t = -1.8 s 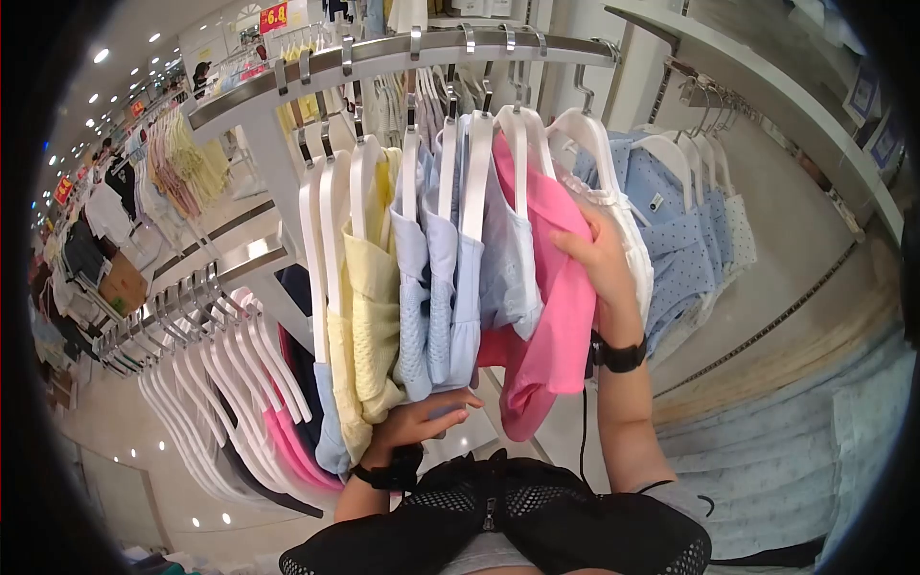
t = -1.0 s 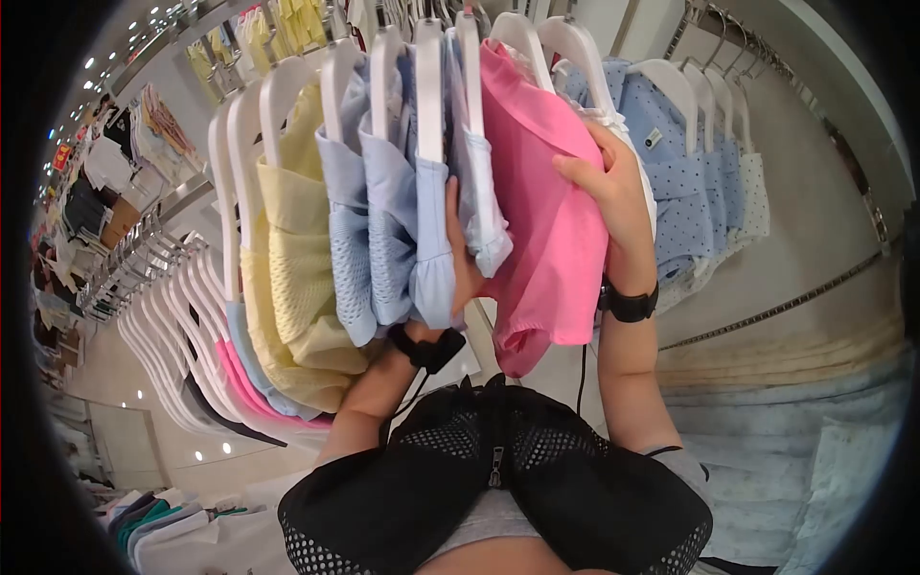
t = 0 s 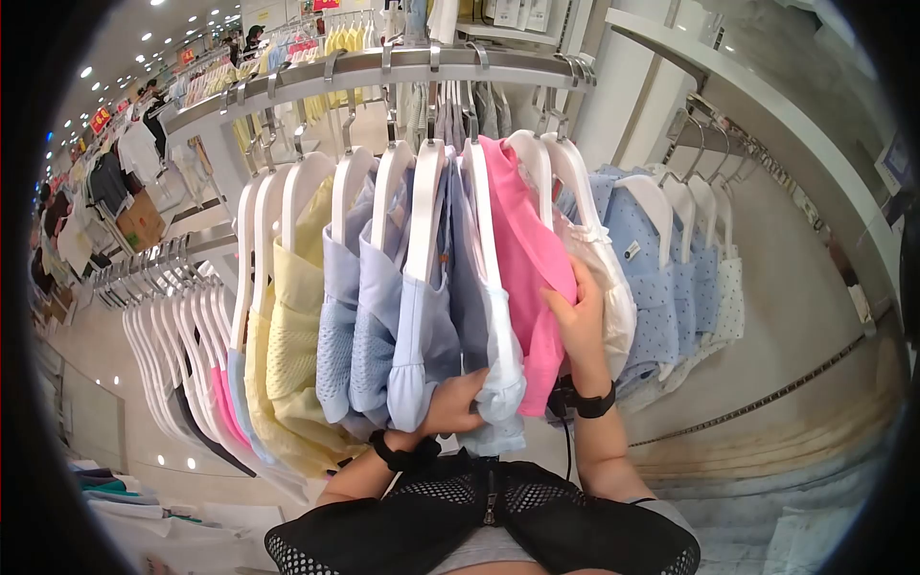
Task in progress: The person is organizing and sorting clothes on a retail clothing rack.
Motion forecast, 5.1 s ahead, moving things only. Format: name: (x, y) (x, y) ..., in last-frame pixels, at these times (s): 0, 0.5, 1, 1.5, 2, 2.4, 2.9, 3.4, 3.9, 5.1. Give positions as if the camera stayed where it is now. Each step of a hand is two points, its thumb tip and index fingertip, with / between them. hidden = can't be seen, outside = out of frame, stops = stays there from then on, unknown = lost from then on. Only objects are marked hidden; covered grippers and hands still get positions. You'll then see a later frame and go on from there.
pink top on hanger: (535, 273) (512, 251) stops
sheer pale blue top on hanger: (496, 316) (466, 348) (475, 354) (496, 354) (509, 341) stops
blue ruffle-sleeve top on hanger: (421, 323) (403, 354) (398, 386) (398, 386) (431, 348) (453, 321) (406, 303) (406, 303) (439, 338) (458, 343)
blue smocked top on hanger: (375, 309) (368, 332) (368, 332) (368, 332) (368, 332) (368, 332) (368, 332) (397, 319) (395, 327) (419, 328)
blue smocked top on hanger: (338, 316) (330, 341) (330, 341) (330, 341) (327, 335) (325, 307) (337, 302) (343, 310) (336, 324) (396, 308)
yellow tops on hangers: (292, 331) (292, 331) (292, 331) (292, 331) (292, 331) (273, 329) (287, 309) (289, 323) (279, 329) (300, 328)
left hand: (495, 411)/(505, 369) (476, 454)/(471, 397) (398, 454)/(406, 428) (399, 433)/(402, 406) (358, 414)/(368, 396) (350, 392)/(360, 377) (355, 387)/(367, 375) (347, 405)/(362, 401) (299, 420)/(314, 413) (437, 373)/(418, 296)
right hand: (543, 287)/(551, 247) (476, 381)/(490, 323) (497, 330)/(511, 285) (530, 344)/(553, 303) (445, 325)/(470, 267) (488, 302)/(507, 269) (373, 355)/(401, 294) (445, 322)/(460, 283) (451, 333)/(467, 294) (463, 400)/(475, 331)

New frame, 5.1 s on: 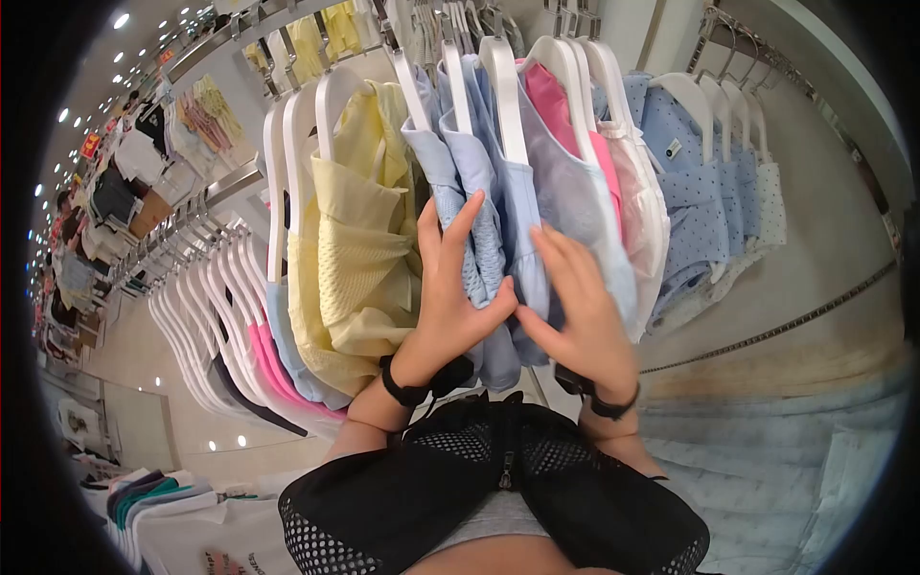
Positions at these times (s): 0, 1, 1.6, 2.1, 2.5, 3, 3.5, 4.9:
sheer pale blue top on hanger: (582, 216) (509, 198) (514, 196) (508, 193) (507, 195) (536, 201) (563, 241) (563, 241)
blue ruffle-sleeve top on hanger: (523, 237) (477, 228) (494, 216) (483, 199) (485, 194) (511, 196) (529, 224) (529, 224)
blue smocked top on hanger: (482, 223) (437, 216) (444, 220) (445, 198) (453, 203) (471, 184) stops
blue smocked top on hanger: (450, 208) (413, 207) (405, 211) (411, 193) (406, 203) (415, 232) stops
yellow tops on hangers: (352, 259) (352, 259) (352, 259) (352, 259) (352, 259) (352, 259) (380, 261) (381, 212)
left hand: (500, 277)/(475, 190) (447, 266)/(433, 204) (435, 267)/(400, 217) (457, 272)/(423, 209) (447, 289)/(414, 221) (387, 407)/(389, 372) (386, 369)/(345, 301) (387, 304)/(375, 209)
right hand: (532, 302)/(542, 220) (502, 265)/(509, 195) (493, 231)/(528, 141) (474, 226)/(511, 138) (462, 225)/(500, 139) (487, 231)/(514, 162) (423, 327)/(401, 255) (352, 274)/(371, 216)

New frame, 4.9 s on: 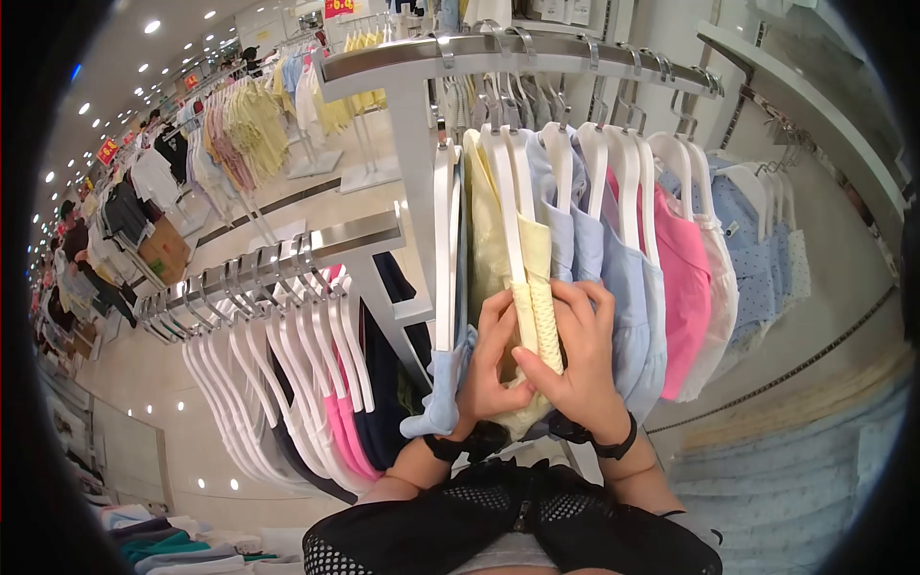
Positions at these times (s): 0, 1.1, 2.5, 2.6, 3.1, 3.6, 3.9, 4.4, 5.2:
blue smocked top on hanger: (558, 237) (558, 237) (558, 237) (558, 237) (558, 237) (606, 376) (585, 408) (563, 394) (570, 372)
yellow tops on hangers: (517, 287) (535, 263) (622, 454) (630, 461) (682, 490) (684, 497) (661, 492) (627, 490) (615, 447)
left hand: (538, 379)/(527, 286) (560, 288)/(540, 223) (663, 458)/(659, 419) (684, 471)/(686, 435) (684, 395)/(706, 362) (561, 352)/(596, 297) (503, 411)/(539, 338) (487, 408)/(530, 356) (623, 379)/(650, 324)
right hand: (518, 352)/(539, 295) (538, 255)/(562, 239) (677, 464)/(683, 444) (683, 462)/(690, 446) (741, 479)/(747, 482) (734, 481)/(740, 483) (717, 475)/(726, 474) (683, 469)/(694, 467) (659, 423)/(668, 415)

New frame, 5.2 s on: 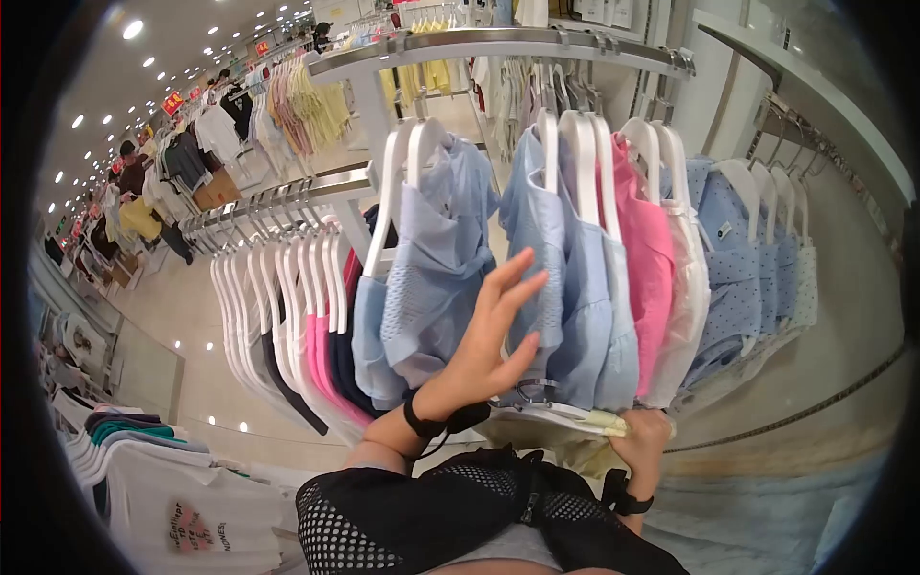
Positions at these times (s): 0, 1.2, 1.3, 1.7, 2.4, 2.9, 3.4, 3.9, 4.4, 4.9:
sheer pale blue top on hanger: (618, 309) (618, 309) (618, 309) (618, 309) (618, 309) (618, 309) (618, 309) (618, 309) (618, 309) (556, 275)
blue ruffle-sleeve top on hanger: (582, 295) (582, 295) (582, 295) (582, 295) (529, 283) (508, 284) (515, 288) (529, 267) (532, 287) (511, 286)
blue smocked top on hanger: (539, 244) (490, 280) (492, 280) (525, 290) stops
yellow tops on hangers: (561, 436) (576, 423) (576, 425) (593, 433) (614, 432) (587, 437) (595, 443) (614, 438) (605, 436) (617, 445)
left hand: (531, 338)/(553, 282) (449, 317)/(477, 293) (446, 319)/(476, 297) (559, 346)/(582, 309) (527, 314)/(546, 269) (497, 330)/(529, 292) (493, 312)/(515, 273) (512, 304)/(544, 257) (514, 320)/(547, 275) (563, 295)/(577, 240)
right hand: (611, 423)/(623, 417) (633, 407)/(648, 405) (632, 413)/(646, 408) (647, 417)/(657, 415) (663, 418)/(673, 419) (638, 417)/(647, 415) (647, 433)/(656, 431) (662, 430)/(670, 429) (655, 421)/(664, 420) (667, 437)/(676, 436)

